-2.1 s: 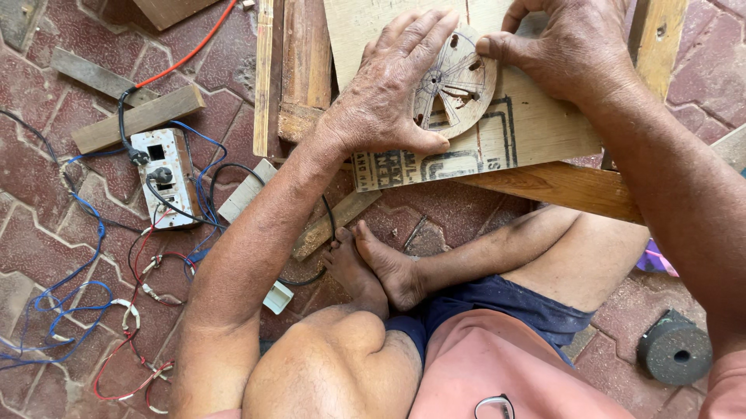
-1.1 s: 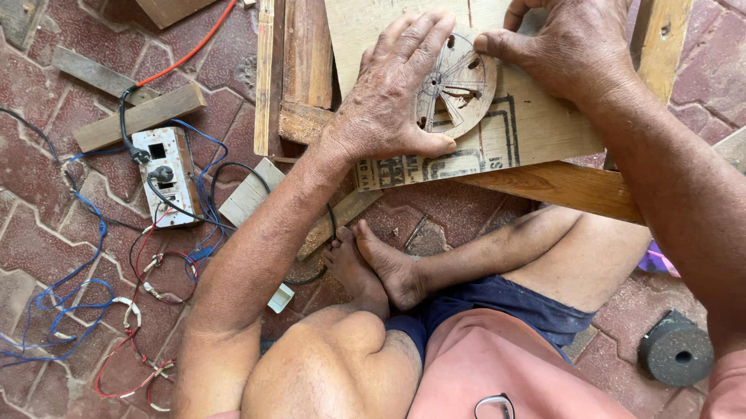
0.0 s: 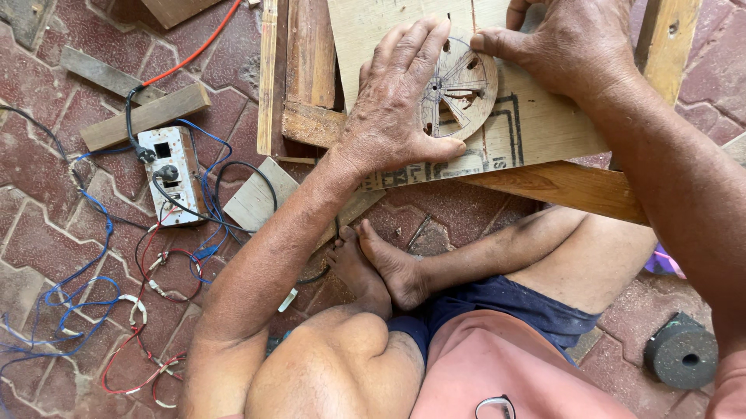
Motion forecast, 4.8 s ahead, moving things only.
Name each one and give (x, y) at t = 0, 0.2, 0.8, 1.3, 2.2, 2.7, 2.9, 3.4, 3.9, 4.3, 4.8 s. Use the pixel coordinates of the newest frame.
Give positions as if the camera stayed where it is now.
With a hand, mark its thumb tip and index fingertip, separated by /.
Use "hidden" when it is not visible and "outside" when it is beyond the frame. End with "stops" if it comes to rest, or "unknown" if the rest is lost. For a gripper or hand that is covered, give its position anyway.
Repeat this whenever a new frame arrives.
round wooden disc with spoke cutouts: (441, 87) (438, 88) (433, 87) (428, 89) (421, 92) (418, 93) stops
left hand: (452, 147)/(440, 24) (452, 148)/(435, 27) (449, 148)/(425, 29) (450, 143)/(418, 30) (449, 145)/(407, 33) (449, 145)/(402, 34) (449, 145)/(401, 37) (449, 140)/(392, 36) (431, 154)/(404, 48) (439, 152)/(402, 47) (441, 152)/(400, 49)
right hand: (474, 46)/(517, 37) (475, 49)/(518, 41) (460, 45)/(515, 30) (455, 42)/(508, 32) (447, 39)/(497, 31) (439, 39)/(490, 31) (439, 41)/(489, 30) (432, 42)/(487, 21) (432, 45)/(492, 28) (434, 40)/(490, 21) (432, 42)/(492, 30)

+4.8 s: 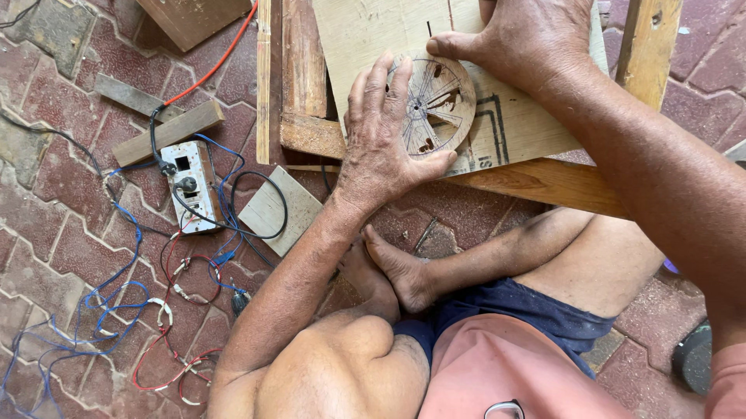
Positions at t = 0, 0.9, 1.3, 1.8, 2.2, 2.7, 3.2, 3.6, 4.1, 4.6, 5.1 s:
right hand: (436, 53)/(494, 40) (446, 61)/(500, 40) (446, 59)/(498, 45) (446, 57)/(497, 42) (448, 65)/(502, 35) (447, 60)/(502, 36) (445, 60)/(502, 38) (444, 61)/(503, 34) (446, 58)/(501, 30) (448, 56)/(505, 32) (450, 52)/(505, 34)

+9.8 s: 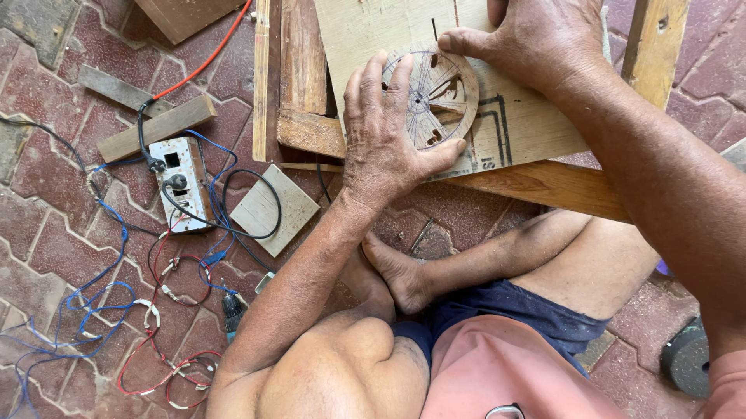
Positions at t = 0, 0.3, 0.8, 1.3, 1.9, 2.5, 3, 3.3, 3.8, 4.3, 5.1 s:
left hand: (455, 148)/(404, 58) (456, 145)/(405, 57) (456, 145)/(405, 58) (455, 149)/(406, 59) (450, 156)/(410, 62) (450, 158)/(404, 59) (446, 164)/(414, 53) (442, 162)/(412, 47) (432, 157)/(418, 42) (422, 157)/(434, 35) (425, 155)/(437, 34)
right hand: (446, 50)/(500, 40) (446, 48)/(501, 37) (446, 47)/(498, 38) (447, 48)/(503, 34) (451, 60)/(507, 38) (461, 38)/(507, 33) (454, 47)/(508, 37) (454, 57)/(507, 33) (460, 64)/(505, 31) (465, 70)/(506, 34) (474, 68)/(503, 36)

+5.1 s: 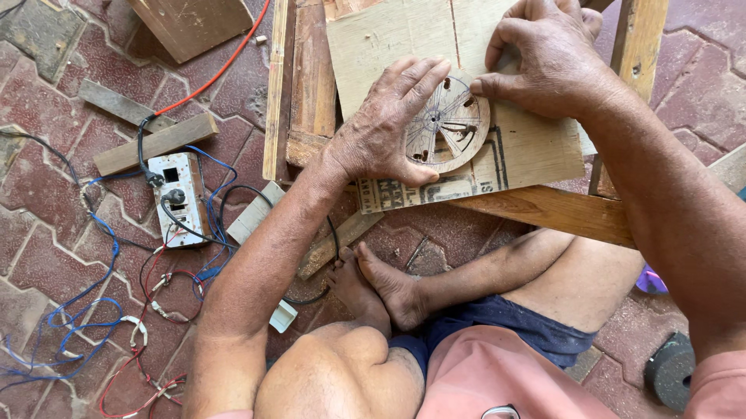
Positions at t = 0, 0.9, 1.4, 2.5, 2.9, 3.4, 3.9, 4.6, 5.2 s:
round wooden disc with spoke cutouts: (437, 120) (438, 112) (438, 107) (438, 98) (439, 98) (439, 97) (439, 98) (440, 99) (435, 110)
left hand: (426, 174)/(443, 64) (433, 166)/(442, 53) (432, 162)/(442, 49) (435, 156)/(440, 46) (437, 153)/(439, 43) (438, 150)/(438, 42) (438, 151)/(441, 45) (441, 152)/(440, 46) (435, 163)/(438, 56)
right hand: (473, 95)/(499, 67) (473, 81)/(502, 63) (472, 75)/(501, 62) (473, 66)/(500, 59) (475, 63)/(503, 57) (476, 62)/(504, 58) (475, 62)/(503, 58) (476, 62)/(506, 57) (473, 75)/(503, 65)

